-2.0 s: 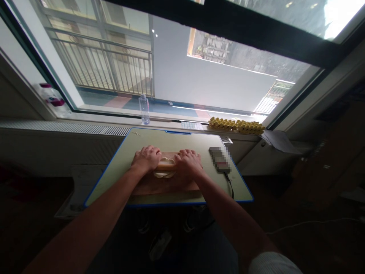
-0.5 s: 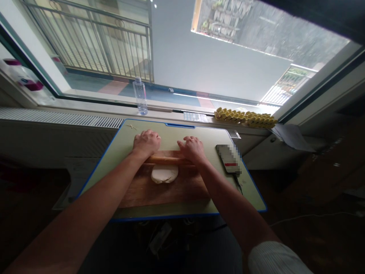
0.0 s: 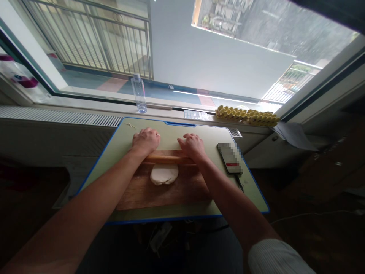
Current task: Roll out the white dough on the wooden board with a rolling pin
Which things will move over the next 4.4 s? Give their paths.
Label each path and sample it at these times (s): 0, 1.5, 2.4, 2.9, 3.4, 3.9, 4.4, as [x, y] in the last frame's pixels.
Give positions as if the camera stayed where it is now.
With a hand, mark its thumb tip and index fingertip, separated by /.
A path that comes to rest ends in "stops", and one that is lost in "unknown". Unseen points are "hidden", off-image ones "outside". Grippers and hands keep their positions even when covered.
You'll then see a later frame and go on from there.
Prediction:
left hand: [158, 135]/[157, 137] [157, 133]/[156, 135] [158, 133]/[157, 135] [158, 137]/[157, 139] [159, 142]/[157, 143] [158, 145]/[157, 146] [158, 148]/[157, 148]
right hand: [179, 139]/[183, 138] [179, 135]/[183, 135] [180, 136]/[183, 136] [179, 141]/[183, 141] [179, 146]/[184, 144] [180, 149]/[183, 146] [180, 151]/[182, 149]

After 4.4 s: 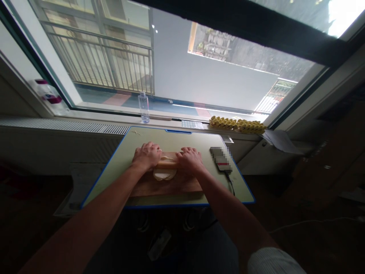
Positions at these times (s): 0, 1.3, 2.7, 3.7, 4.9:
wooden rolling pin: [167, 166] [167, 174] [168, 177] [167, 168] [168, 158]
white dough: [165, 170] [166, 167] [166, 166] [165, 162] [166, 159]
wooden cutting board: [165, 174] [167, 176] [166, 173] [167, 165] [167, 162]
left hand: [160, 150]/[159, 150] [159, 163]/[159, 158] [157, 169]/[156, 159] [159, 159]/[159, 152] [165, 146]/[162, 143]
right hand: [178, 153]/[180, 151] [178, 166]/[181, 163] [177, 171]/[180, 163] [174, 159]/[175, 154] [174, 146]/[179, 145]

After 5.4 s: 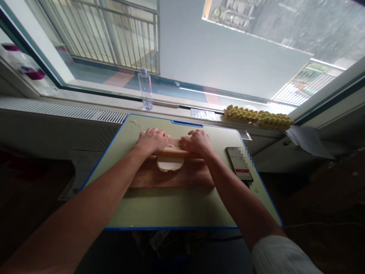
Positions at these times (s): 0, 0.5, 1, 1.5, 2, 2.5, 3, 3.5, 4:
wooden rolling pin: [173, 154] [177, 168] [175, 171] [175, 174] [178, 177] [177, 167] [180, 179] [179, 173] [178, 167]
white dough: [171, 160] [173, 173] [171, 175] [174, 175] [175, 175] [173, 177] [176, 175] [175, 175] [174, 178]
wooden cutting board: [172, 163] [176, 176] [174, 179] [176, 179] stops
left hand: [169, 135]/[165, 136] [171, 149]/[167, 149] [169, 154]/[165, 152] [164, 160]/[164, 155] [162, 167]/[164, 157] [167, 153]/[168, 145] [165, 178]/[168, 162] [168, 164]/[168, 155] [169, 154]/[169, 147]
right hand: [184, 137]/[188, 135] [192, 149]/[196, 147] [186, 162]/[189, 161] [191, 168]/[196, 162] [196, 179]/[200, 166] [194, 159]/[198, 152] [196, 184]/[203, 167] [193, 172]/[201, 159] [191, 163]/[198, 155]

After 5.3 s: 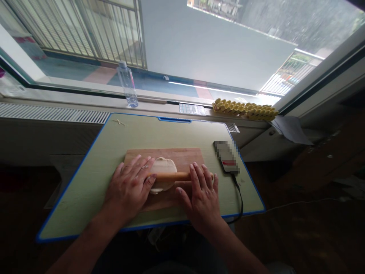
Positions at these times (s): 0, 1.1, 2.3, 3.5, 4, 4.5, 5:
wooden rolling pin: [168, 177] [164, 160] [163, 176] [166, 163] [166, 167] [165, 174] [164, 171]
left hand: [154, 175]/[154, 160] [158, 147]/[157, 140] [157, 159]/[158, 148] [162, 142]/[161, 138] [161, 150]/[161, 143] [160, 161]/[159, 150] [161, 154]/[160, 146]
right hand: [181, 187]/[189, 165] [175, 151]/[184, 145] [174, 166]/[177, 154] [177, 147]/[180, 140] [176, 156]/[180, 145] [175, 168]/[179, 155] [174, 160]/[178, 150]

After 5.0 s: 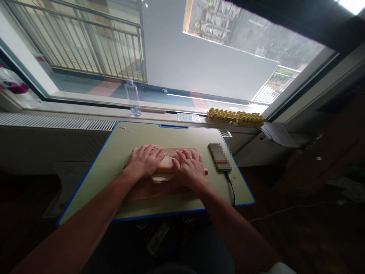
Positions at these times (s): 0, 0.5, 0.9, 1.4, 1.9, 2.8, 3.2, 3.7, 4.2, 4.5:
wooden rolling pin: [165, 170] [166, 164] [166, 159] [166, 157] [166, 159] [168, 175] [167, 173] [166, 168] [165, 162] [165, 165]
left hand: [163, 155]/[162, 149] [165, 148]/[163, 144] [162, 139]/[160, 139] [162, 134]/[159, 136] [162, 138]/[159, 138] [162, 165]/[160, 156] [162, 162]/[160, 153] [163, 156]/[161, 149] [162, 145]/[161, 141] [163, 149]/[161, 144]
right hand: [174, 159]/[177, 151] [174, 151]/[177, 145] [176, 142]/[180, 139] [177, 138]/[181, 137] [177, 142]/[181, 139] [178, 166]/[182, 157] [177, 163]/[181, 155] [175, 156]/[177, 148] [176, 146]/[177, 141] [176, 152]/[179, 145]

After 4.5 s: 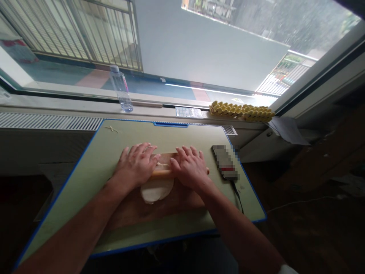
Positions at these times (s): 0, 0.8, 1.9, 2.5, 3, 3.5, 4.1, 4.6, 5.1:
wooden rolling pin: [161, 174] [163, 192] [163, 189] [164, 177] [164, 168] [165, 173] [164, 186] [164, 179] [165, 169]
left hand: [157, 156]/[156, 148] [160, 185]/[158, 167] [160, 179]/[158, 163] [163, 162]/[161, 150] [162, 148]/[160, 142] [162, 155]/[161, 147] [160, 171]/[160, 158] [163, 162]/[162, 152] [164, 150]/[162, 143]
right hand: [173, 159]/[177, 148] [176, 185]/[181, 168] [174, 178]/[180, 166] [173, 163]/[179, 152] [174, 152]/[180, 144] [177, 163]/[180, 152] [175, 181]/[181, 167] [175, 169]/[179, 159] [175, 158]/[180, 148]

